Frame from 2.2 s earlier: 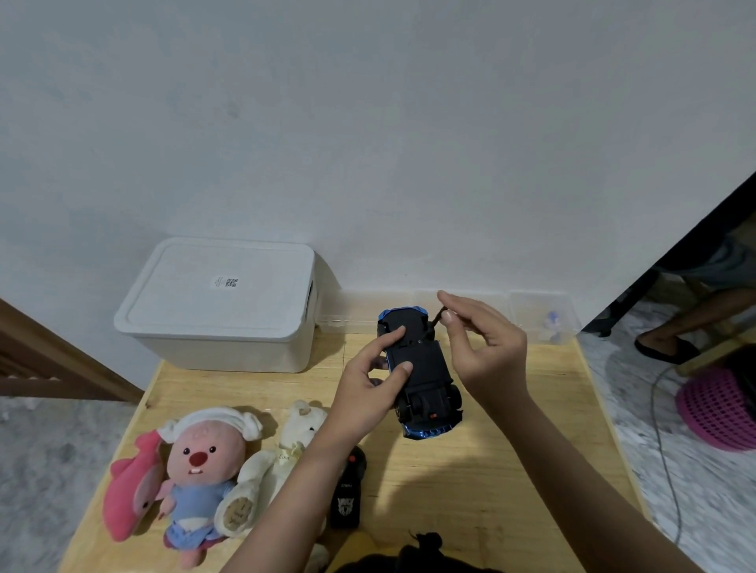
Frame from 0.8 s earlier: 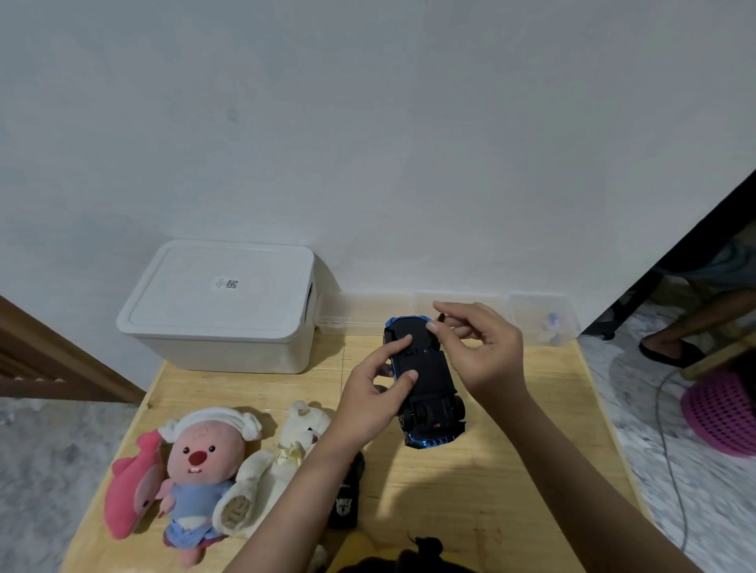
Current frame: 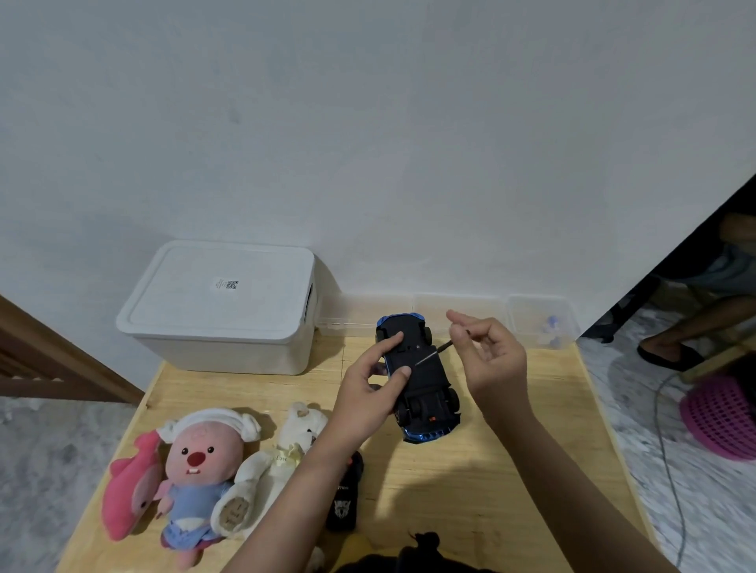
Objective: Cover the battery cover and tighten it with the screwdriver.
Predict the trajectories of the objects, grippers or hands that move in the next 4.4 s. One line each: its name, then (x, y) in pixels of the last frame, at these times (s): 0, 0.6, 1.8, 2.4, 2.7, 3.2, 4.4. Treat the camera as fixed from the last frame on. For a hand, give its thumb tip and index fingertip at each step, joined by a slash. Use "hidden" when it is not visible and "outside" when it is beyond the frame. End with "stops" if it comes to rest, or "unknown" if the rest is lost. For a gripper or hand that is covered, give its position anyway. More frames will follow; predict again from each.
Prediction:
blue toy car: (418, 377) (432, 380) (397, 390) (412, 407) (417, 413) (409, 420) (410, 425)
small black screwdriver: (435, 352) (437, 365) (465, 370) (458, 363) (457, 365) (426, 359) (405, 305)
left hand: (408, 368)/(405, 331) (413, 376)/(394, 319) (417, 380)/(403, 336) (433, 413)/(422, 367) (446, 425)/(418, 372) (406, 374)/(379, 341) (346, 318)/(346, 284)
right hand: (450, 333)/(453, 339) (464, 334)/(450, 351) (493, 345)/(481, 361) (470, 375)/(470, 370) (469, 378)/(471, 364) (435, 362)/(429, 356) (409, 308)/(404, 301)

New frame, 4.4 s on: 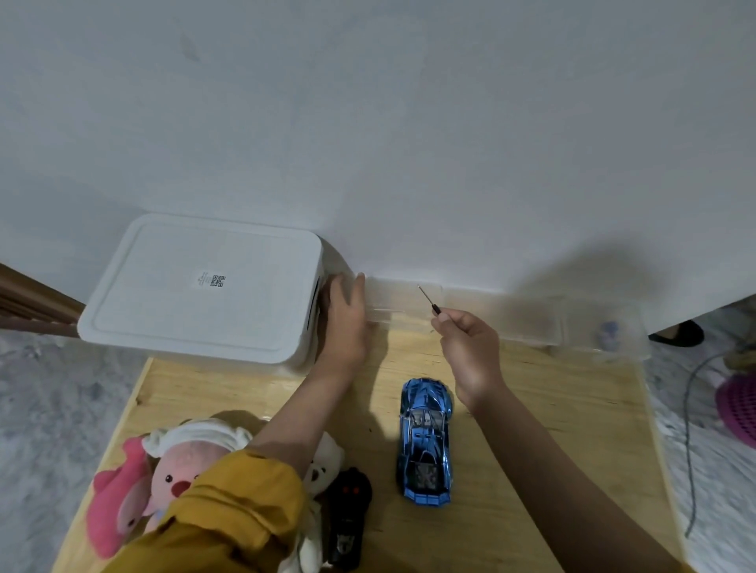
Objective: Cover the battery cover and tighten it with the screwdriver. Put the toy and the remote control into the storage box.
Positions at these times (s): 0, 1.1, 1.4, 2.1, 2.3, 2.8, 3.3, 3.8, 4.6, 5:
small black screwdriver: (432, 305) (403, 316) (404, 316) (404, 316) (404, 316) (404, 316) (404, 316) (404, 316) hidden hidden
white storage box lid: (208, 285) (208, 285) (208, 285) (208, 285) (208, 285) (208, 285) (210, 287) (205, 288) (227, 296) (393, 377)
left hand: (359, 316)/(360, 273) (360, 323)/(353, 272) (356, 324)/(355, 271) (354, 334)/(360, 319) (348, 342)/(363, 318) (374, 358)/(356, 312) (209, 321)/(156, 301) (205, 315)/(133, 297) (220, 336)/(136, 298) (361, 423)/(284, 362)
right hand: (438, 317)/(432, 310) (414, 310)/(411, 300) (430, 304)/(426, 290) (428, 339)/(412, 326) (430, 349)/(411, 330) (403, 338)/(396, 312) (277, 339)/(306, 282) (255, 335)/(293, 283) (280, 331)/(327, 266) (433, 399)/(494, 326)

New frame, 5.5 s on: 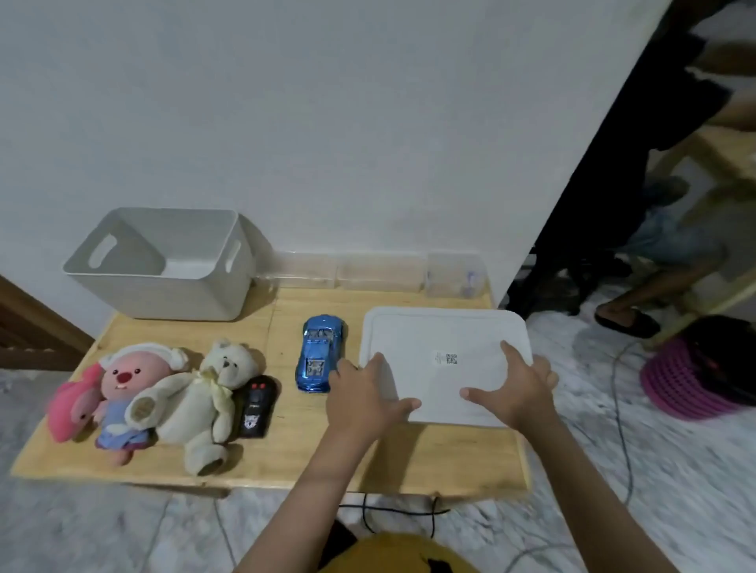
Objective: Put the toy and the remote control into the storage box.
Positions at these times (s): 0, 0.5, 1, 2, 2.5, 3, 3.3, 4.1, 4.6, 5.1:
white storage box lid: (445, 363) (444, 418) (447, 420) (463, 416) stops
pink plush doll in blue dress: (130, 392) (130, 392) (130, 392) (142, 398) (127, 382) (92, 230) (125, 219) (198, 278) (175, 259) (172, 261)
white teddy bear: (195, 402) (195, 402) (195, 402) (210, 404) (185, 380) (149, 230) (163, 213) (227, 274) (210, 261) (216, 251)
pink plush dolphin: (74, 405) (74, 405) (74, 405) (74, 405) (74, 405) (74, 405) (74, 405) (74, 405) (74, 405) (78, 362)
left hand: (421, 399)/(379, 355) (429, 457)/(390, 417) (396, 438)/(362, 398) (138, 396)/(153, 346) (112, 377)/(137, 329) (78, 225)/(82, 174) (110, 215)/(113, 175) (181, 276)/(193, 247) (152, 251)/(154, 223) (114, 377)/(106, 350)
right hand: (459, 387)/(507, 340) (464, 447)/(502, 401) (440, 430)/(461, 389) (203, 375)/(234, 341) (167, 351)/(196, 310) (118, 209)/(131, 150) (139, 195)/(150, 146) (204, 251)/(209, 234) (184, 240)/(190, 223) (232, 383)/(253, 349)

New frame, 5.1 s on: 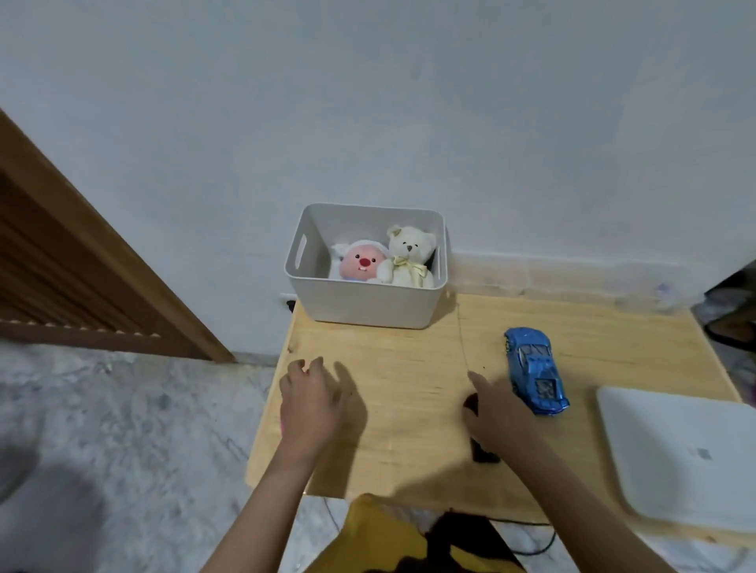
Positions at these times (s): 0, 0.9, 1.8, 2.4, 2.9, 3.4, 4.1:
white storage box lid: (691, 456) (691, 456) (691, 456) (691, 456) (691, 456) (691, 456) (660, 442)
pink plush dolphin: (312, 368) (335, 287) (337, 260) (338, 258) (325, 260) stops
black remote control: (480, 430) (479, 350) (399, 279) (402, 275) (408, 275) stops
left hand: (339, 391)/(321, 359) (359, 300)/(326, 275) (334, 244)/(336, 250) (337, 249)/(333, 254) (415, 307)/(410, 282) (636, 427)/(617, 399) (672, 480)/(626, 433)
right hand: (463, 402)/(471, 366) (471, 363)/(481, 321) (400, 274)/(382, 258) (406, 267)/(398, 252) (471, 331)/(467, 302) (682, 446)/(684, 410) (754, 478)/outside

